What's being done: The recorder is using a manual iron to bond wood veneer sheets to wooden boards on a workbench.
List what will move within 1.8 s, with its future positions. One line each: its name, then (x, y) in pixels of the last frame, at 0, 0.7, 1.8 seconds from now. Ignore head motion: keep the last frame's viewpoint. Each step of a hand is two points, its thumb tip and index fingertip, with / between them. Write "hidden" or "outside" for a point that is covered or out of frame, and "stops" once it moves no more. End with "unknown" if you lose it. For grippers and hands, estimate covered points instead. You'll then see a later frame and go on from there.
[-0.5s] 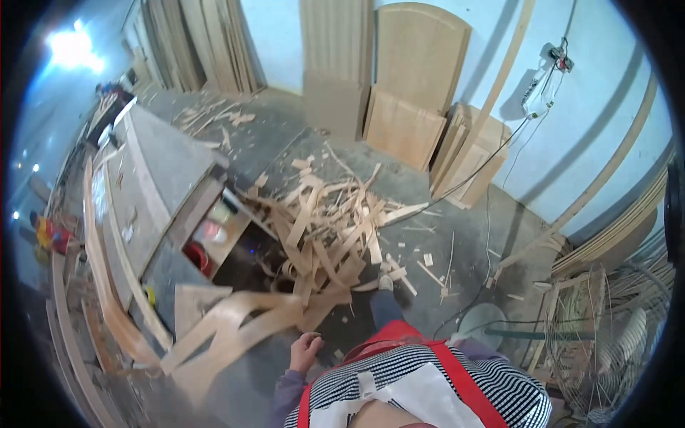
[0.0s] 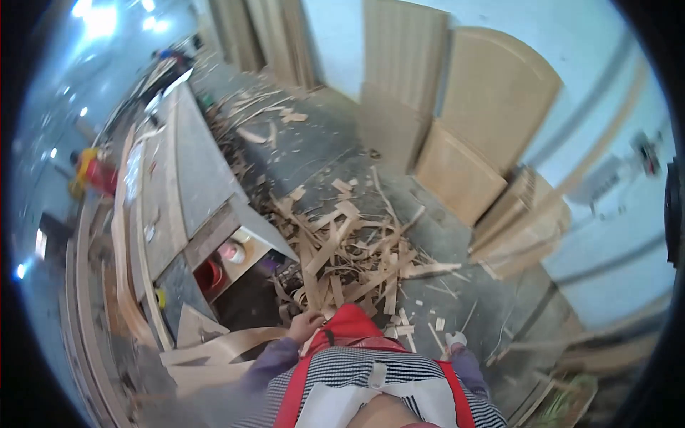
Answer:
left hand: (323, 319)/(321, 316) (296, 157)/(295, 161) (233, 121)/(233, 124)
right hand: (445, 334)/(449, 338) (418, 195)/(422, 194) (289, 90)/(289, 89)

